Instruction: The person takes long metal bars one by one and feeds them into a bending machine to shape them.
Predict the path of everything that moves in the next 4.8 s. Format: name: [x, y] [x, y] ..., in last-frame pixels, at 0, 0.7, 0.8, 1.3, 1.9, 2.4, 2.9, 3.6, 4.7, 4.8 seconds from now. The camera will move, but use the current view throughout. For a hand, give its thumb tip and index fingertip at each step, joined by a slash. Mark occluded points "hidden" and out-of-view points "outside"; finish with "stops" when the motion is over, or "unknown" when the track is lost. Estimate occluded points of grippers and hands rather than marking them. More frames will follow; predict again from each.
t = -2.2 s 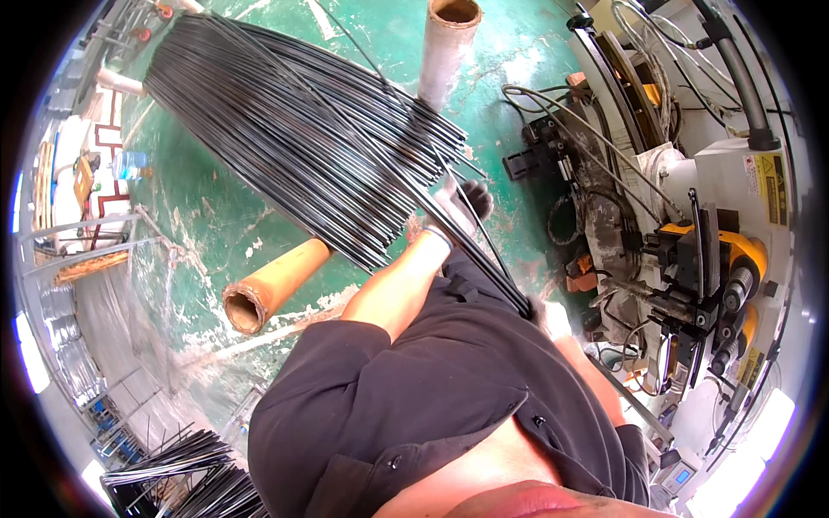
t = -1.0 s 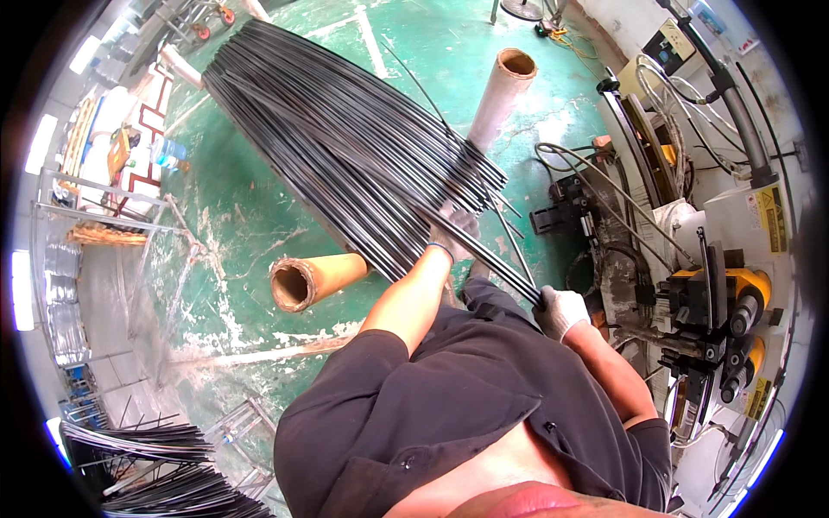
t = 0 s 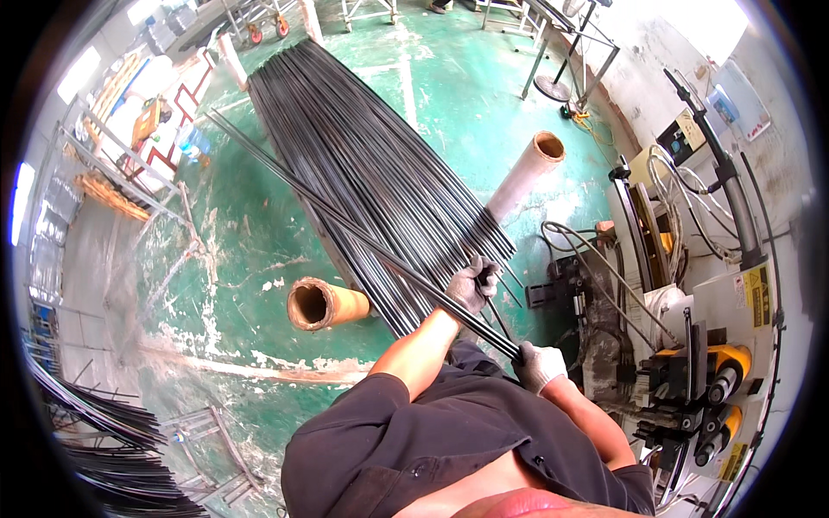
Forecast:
bundle of long black metal bars: [395, 263] [366, 237] [368, 227] [397, 255] [393, 270] [448, 301] [565, 378] [656, 397] [660, 370] [663, 367]
left hand: [476, 255]/[488, 262] [443, 234]/[455, 243] [431, 229]/[446, 237] [429, 247]/[445, 254] [347, 244]/[370, 237] [400, 176]/[414, 177] [621, 264]/[625, 260] [697, 256]/[695, 262] [693, 261]/[691, 273] [693, 257]/[692, 269]
right hand: [515, 359]/[525, 357] [489, 336]/[502, 330] [483, 333]/[499, 327] [490, 346]/[502, 337] [528, 361]/[539, 359] [604, 466]/[608, 459] [604, 488]/[604, 481] [665, 478]/[664, 463] [670, 400]/[673, 401] [670, 398]/[673, 399]

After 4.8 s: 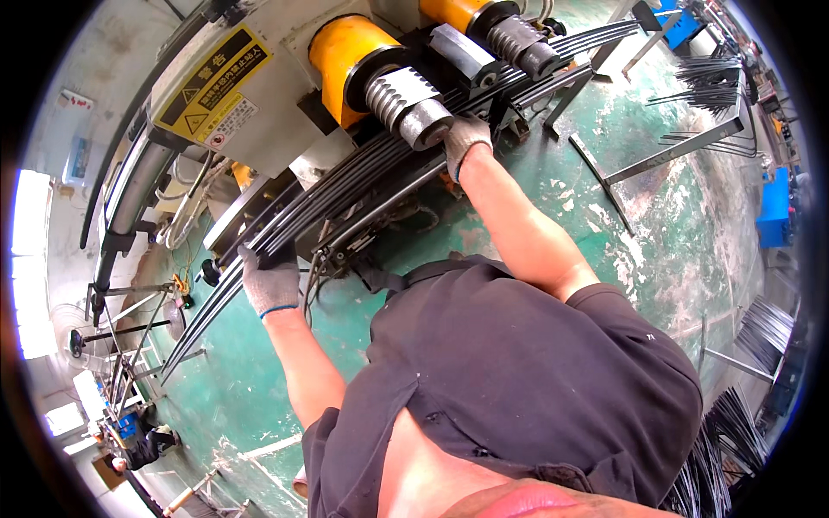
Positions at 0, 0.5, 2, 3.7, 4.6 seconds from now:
bundle of long black metal bars: [389, 155] [377, 161] [273, 249] [441, 99] [441, 99]
left hand: [240, 249]/[253, 231] [250, 243]/[261, 227] [182, 375]/[188, 358] [353, 244]/[360, 239] [316, 276]/[327, 263]
right hand: [433, 143]/[431, 130] [441, 134]/[441, 128] [538, 232]/[540, 242] [525, 205]/[530, 207] [514, 218]/[519, 218]

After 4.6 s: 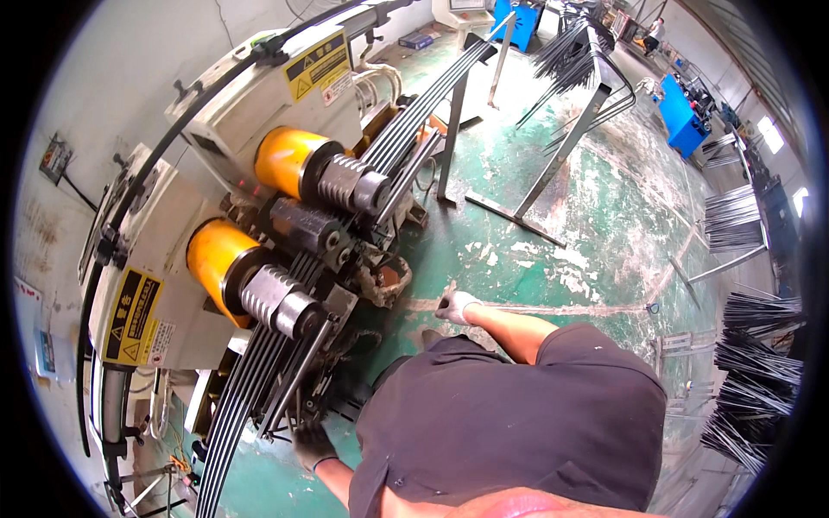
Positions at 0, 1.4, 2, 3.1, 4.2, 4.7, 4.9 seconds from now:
bundle of long black metal bars: [311, 263] [308, 278] [310, 275] [315, 271] [315, 282] [339, 277] [451, 285]
left hand: [295, 433]/[299, 418] [125, 153]/[127, 164] [128, 188]/[132, 183] [115, 162]/[126, 168] [88, 192]/[81, 194] unknown
right hand: [437, 315]/[443, 311] [337, 224]/[329, 216] [324, 210]/[320, 203] [320, 226]/[316, 217] [318, 235]/[317, 233] [337, 241]/[334, 239] [430, 243]/[426, 240]

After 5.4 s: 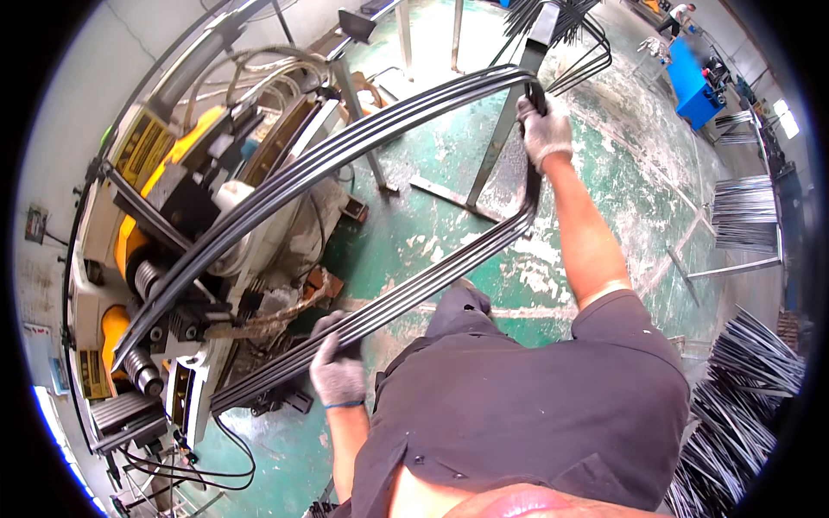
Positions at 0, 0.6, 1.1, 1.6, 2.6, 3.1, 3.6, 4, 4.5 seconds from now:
bundle of long black metal bars: [528, 207] [572, 23] hidden hidden hidden hidden hidden hidden hidden
bundle of long black metal bars: hidden hidden hidden hidden hidden outside outside [340, 502] [248, 455]
left hand: [331, 337]/[329, 316] [408, 246]/[401, 241] [391, 398]/[389, 393] [445, 515]/[443, 513] outside outside outside outside [229, 506]/[225, 500]
right hand: [521, 100]/[522, 104] [557, 15]/[562, 16] [478, 229]/[477, 219] [352, 449]/[341, 443] [335, 512]/[330, 508] outside [346, 432]/[335, 425] [344, 329]/[344, 328] [270, 339]/[263, 332]

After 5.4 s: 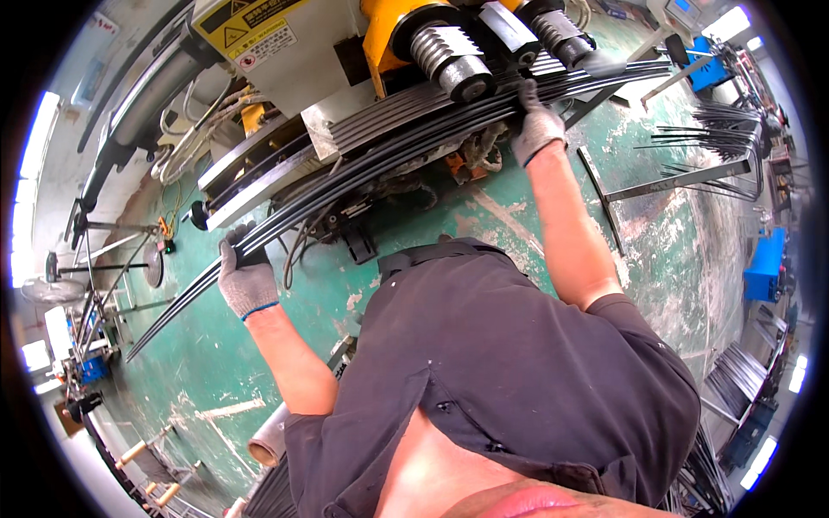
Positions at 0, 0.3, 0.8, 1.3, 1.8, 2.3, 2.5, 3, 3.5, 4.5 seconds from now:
bundle of long black metal bars: [408, 146] [409, 132] [402, 119] [398, 127] [398, 129] [399, 124] [389, 123] [385, 128] [384, 127] [466, 163]
left hand: [222, 248]/[233, 234] [242, 212]/[258, 200] [237, 193]/[248, 176] [257, 174]/[273, 157] [239, 190]/[253, 171] [228, 217]/[240, 194] [176, 287]/[183, 268] [152, 302]/[158, 289] [150, 294]/[159, 275] [341, 227]/[340, 218]
right hand: [523, 83]/[514, 86] [486, 87]/[493, 82] [475, 94]/[466, 91] [497, 104]/[491, 108] [527, 151]/[521, 157] [510, 164]/[508, 166] [527, 192]/[528, 197] [520, 241]/[527, 243] [505, 222]/[510, 223] [522, 200]/[528, 203]

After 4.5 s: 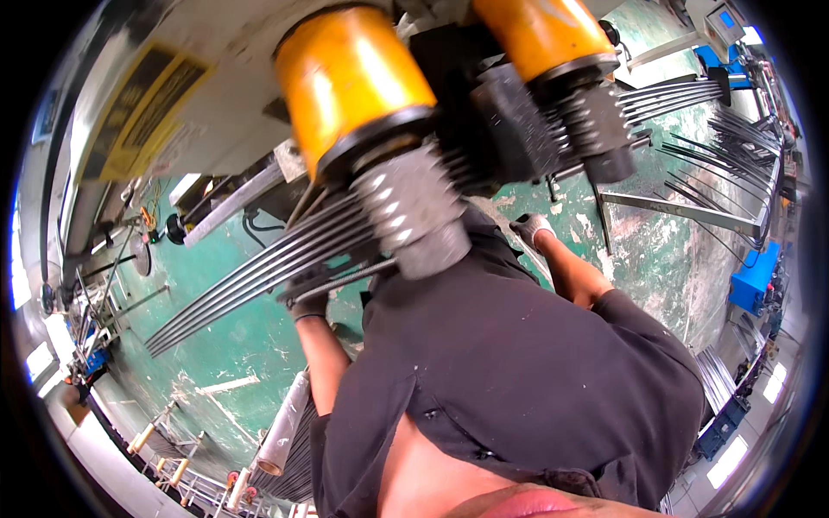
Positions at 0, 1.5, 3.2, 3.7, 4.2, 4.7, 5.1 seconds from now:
bundle of long black metal bars: [453, 175] [433, 123] [441, 136] [436, 130] [433, 129] [436, 145] [431, 150]
left hand: [314, 269]/[313, 256] [218, 296]/[213, 272] unknown
right hand: [510, 225]/[516, 225] [533, 174]/[523, 158] [537, 102]/[524, 89] [528, 98]/[521, 83] [529, 100]/[521, 83] [507, 106]/[497, 94] [504, 110]/[494, 98]

